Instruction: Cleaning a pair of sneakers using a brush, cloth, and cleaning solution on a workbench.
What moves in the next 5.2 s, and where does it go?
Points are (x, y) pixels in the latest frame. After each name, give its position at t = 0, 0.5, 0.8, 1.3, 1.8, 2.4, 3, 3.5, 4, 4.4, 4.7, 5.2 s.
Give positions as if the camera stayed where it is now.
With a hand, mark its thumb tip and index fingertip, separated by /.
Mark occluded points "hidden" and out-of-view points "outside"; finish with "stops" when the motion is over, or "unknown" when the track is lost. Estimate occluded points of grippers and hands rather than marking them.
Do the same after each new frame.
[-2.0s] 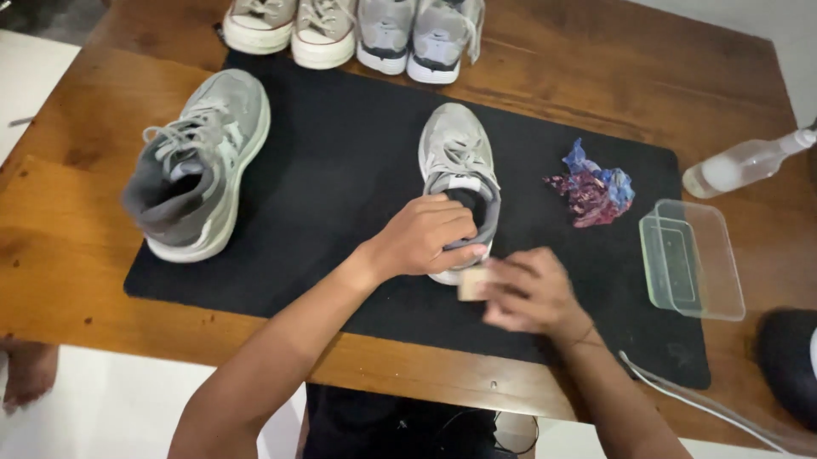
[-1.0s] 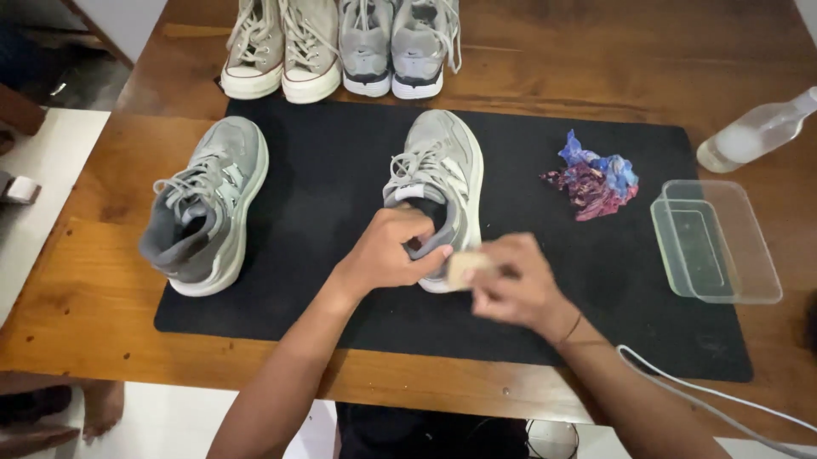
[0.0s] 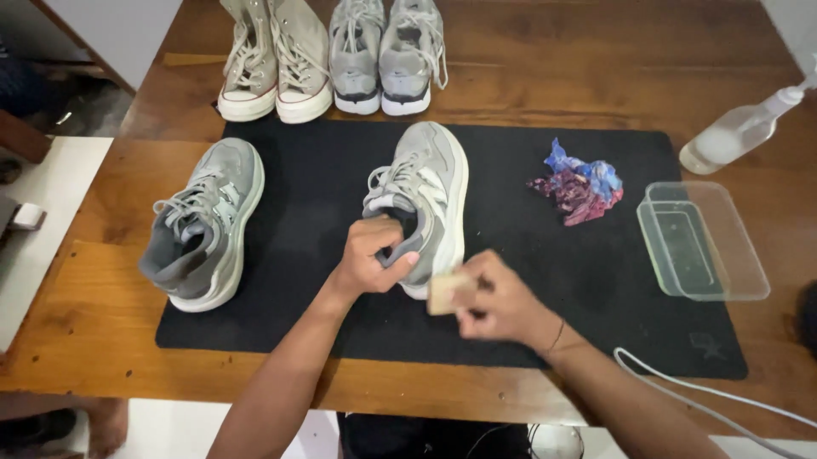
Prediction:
gray sneaker with white sole: (420, 204) (423, 204) (420, 204) (416, 205) (425, 223) (420, 226) (425, 226) stops
wooden shoe brush: (453, 293) (468, 259) (468, 254) (470, 255) (504, 241) (452, 284) (456, 262) (441, 294) (435, 304) (429, 316) (440, 305) (466, 267)
left hand: (420, 251)/(389, 261) (414, 248)/(383, 258) (409, 248)/(378, 256) (413, 250)/(383, 250) (415, 267)/(398, 272) (396, 260)/(380, 263) (400, 262)/(381, 263) (401, 260)/(381, 262) (409, 266)/(390, 262) (409, 266)/(392, 262) (406, 262)/(392, 262) (404, 260)/(389, 259)
right hand: (456, 314)/(453, 300) (467, 281)/(469, 266) (467, 276)/(470, 259) (467, 276)/(471, 259) (505, 257)/(503, 236) (452, 307)/(457, 296) (452, 285)/(454, 274) (439, 309)/(448, 298) (436, 339)/(436, 316) (435, 328)/(434, 322) (440, 323)/(443, 319) (465, 287)/(467, 280)

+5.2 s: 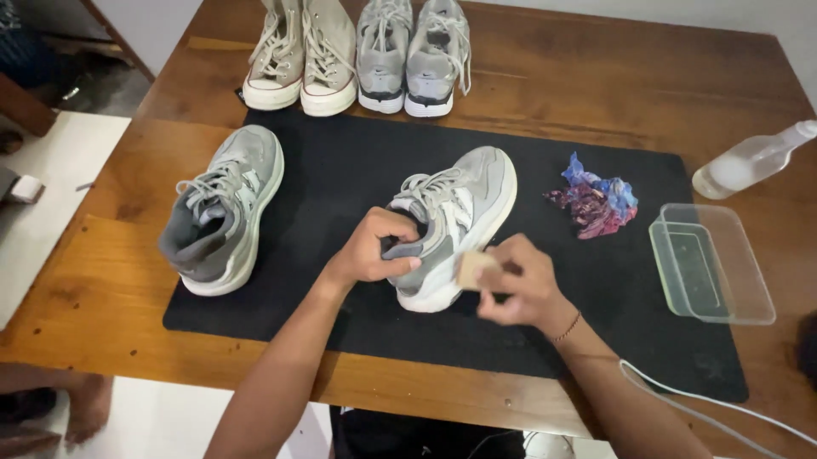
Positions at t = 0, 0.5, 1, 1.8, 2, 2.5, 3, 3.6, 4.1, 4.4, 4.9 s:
gray sneaker with white sole: (449, 224) (449, 223) (448, 225) (449, 223) (450, 225) (449, 223) (453, 225) (455, 218) (452, 219) (454, 219) (442, 197)
wooden shoe brush: (483, 270) (451, 308) (480, 270) (464, 289) (495, 246) (485, 251) (493, 242) (700, 233) (703, 235) (704, 238) (700, 212)
left hand: (425, 258)/(408, 256) (423, 258)/(405, 255) (427, 259)/(406, 257) (423, 257)/(405, 254) (425, 258)/(407, 256) (423, 257)/(403, 254) (422, 261)/(401, 258) (454, 259)/(430, 274) (461, 294)/(432, 270) (463, 285)/(440, 270) (449, 259)/(435, 240)
right hand: (480, 289)/(482, 282) (454, 326)/(452, 320) (480, 286)/(476, 281) (462, 307)/(462, 300) (491, 263)/(491, 250) (480, 274)/(488, 265) (487, 265)/(492, 249) (693, 237)/(691, 233) (696, 243)/(693, 243) (699, 243)/(697, 245) (687, 216)/(701, 198)

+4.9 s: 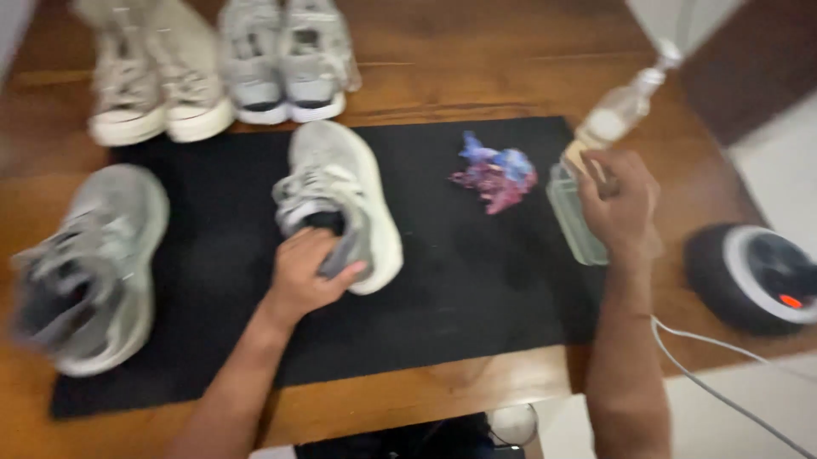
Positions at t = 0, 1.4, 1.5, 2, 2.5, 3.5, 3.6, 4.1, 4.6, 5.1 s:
wooden shoe brush: (587, 166) (341, 302) (354, 296) (385, 281) (359, 297) (395, 274) (405, 240) (459, 230) (527, 244) (527, 246)
blue and maroon cloth: (495, 175) (495, 175) (495, 175) (495, 175) (495, 175) (495, 175) (495, 175) (495, 175) (495, 175) (476, 171)
left hand: (360, 266)/(343, 249) (360, 241)/(358, 243) (356, 244)/(355, 243) (358, 240)/(358, 237) (367, 240)/(364, 242) (354, 250)/(342, 246) (363, 251)/(350, 244) (354, 252)/(339, 249) (353, 251)/(338, 250) (346, 251)/(335, 248)
right hand: (578, 172)/(585, 153) (353, 323)/(344, 308) (372, 321)/(359, 302) (394, 306)/(389, 287) (375, 321)/(366, 306) (401, 295)/(398, 278) (403, 259)/(405, 240) (455, 252)/(455, 223) (506, 237)/(528, 215) (481, 195)/(481, 169)

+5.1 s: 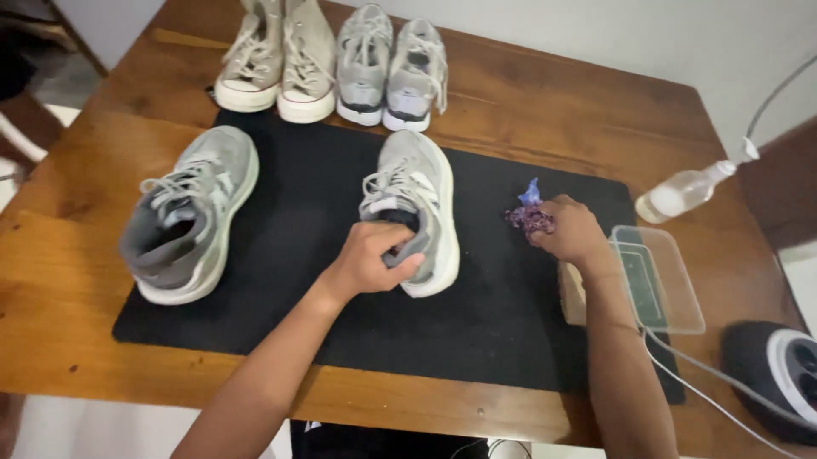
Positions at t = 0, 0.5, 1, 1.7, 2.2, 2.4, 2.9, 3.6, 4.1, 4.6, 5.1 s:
gray sneaker with white sole: (412, 208) (412, 208) (412, 206) (418, 208) (418, 207) (418, 202) (427, 211) (420, 233) stops
blue and maroon cloth: (532, 214) (437, 279) (385, 315) (422, 301) (423, 301) (435, 287) (407, 319) (444, 247) (464, 242) (452, 258) (424, 266)
left hand: (422, 254)/(409, 248) (426, 248)/(416, 255) (423, 253)/(398, 258) (435, 248)/(402, 260) (432, 247)/(402, 259) (428, 254)/(397, 259) (410, 248)/(389, 252) (400, 257)/(391, 258) (405, 259)/(394, 262) stops
right hand: (533, 237)/(538, 213) (434, 302)/(440, 292) (405, 312)/(398, 311) (420, 305)/(413, 302) (445, 293)/(429, 291) (455, 268)/(434, 271) (425, 320)/(404, 321) (448, 289)/(449, 237) (472, 231)/(465, 232) (483, 244)/(483, 225) (432, 286)/(426, 285)

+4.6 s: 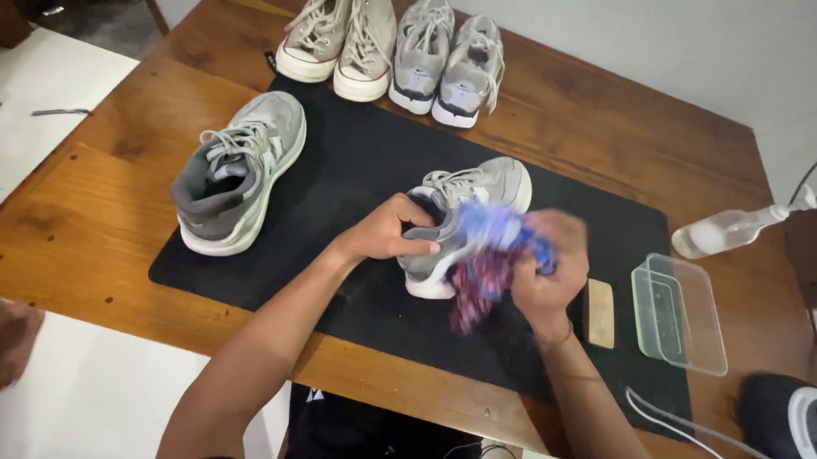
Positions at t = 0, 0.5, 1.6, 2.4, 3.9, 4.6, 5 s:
blue and maroon cloth: (492, 255) (459, 259) (489, 249) (442, 283) (495, 226) (476, 252) (480, 247)
left hand: (440, 246)/(424, 251) (443, 252)/(425, 252) (452, 241)/(421, 254) (447, 240)/(415, 251) (446, 243)/(420, 248) (448, 234)/(418, 250) (449, 232)/(418, 251)
right hand: (527, 246)/(530, 227) (464, 280)/(459, 277) (493, 246)/(486, 253) (433, 310)/(437, 310) (494, 228)/(498, 240) (471, 254)/(470, 258) (479, 237)/(478, 243)

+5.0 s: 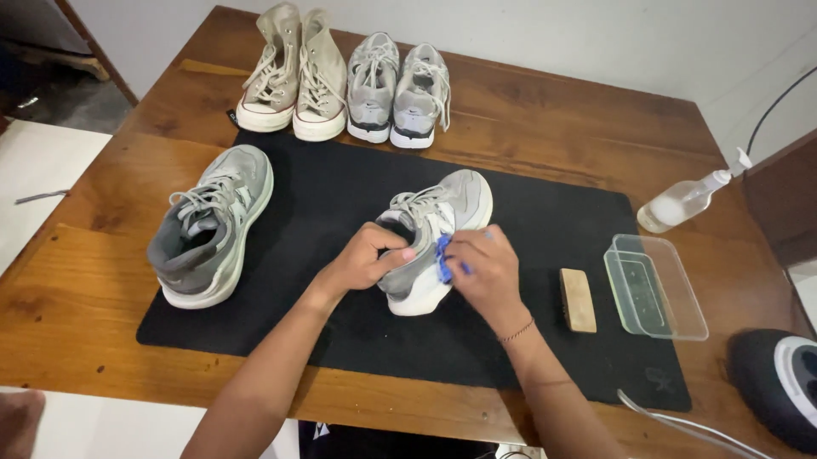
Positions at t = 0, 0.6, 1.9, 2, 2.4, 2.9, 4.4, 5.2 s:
gray sneaker with white sole: (431, 238) (432, 242) (447, 247) (439, 242) (415, 243) (432, 238) (430, 242) (433, 245)
blue and maroon cloth: (448, 258) (479, 225) (444, 369) (495, 345) (522, 380) (430, 308) (485, 265) (533, 208)
left hand: (416, 249)/(391, 271) (424, 259)/(390, 276) (437, 263)/(414, 281) (446, 268)/(425, 285) (441, 310)/(423, 283) (482, 283)/(462, 274) (481, 285)/(460, 279) (480, 289)/(447, 285)
right hand: (445, 248)/(446, 254) (471, 222)/(477, 228) (458, 376)/(452, 376) (508, 342)/(500, 349) (520, 378)/(524, 373) (435, 318)/(436, 319) (477, 256)/(475, 251) (539, 212)/(541, 208)

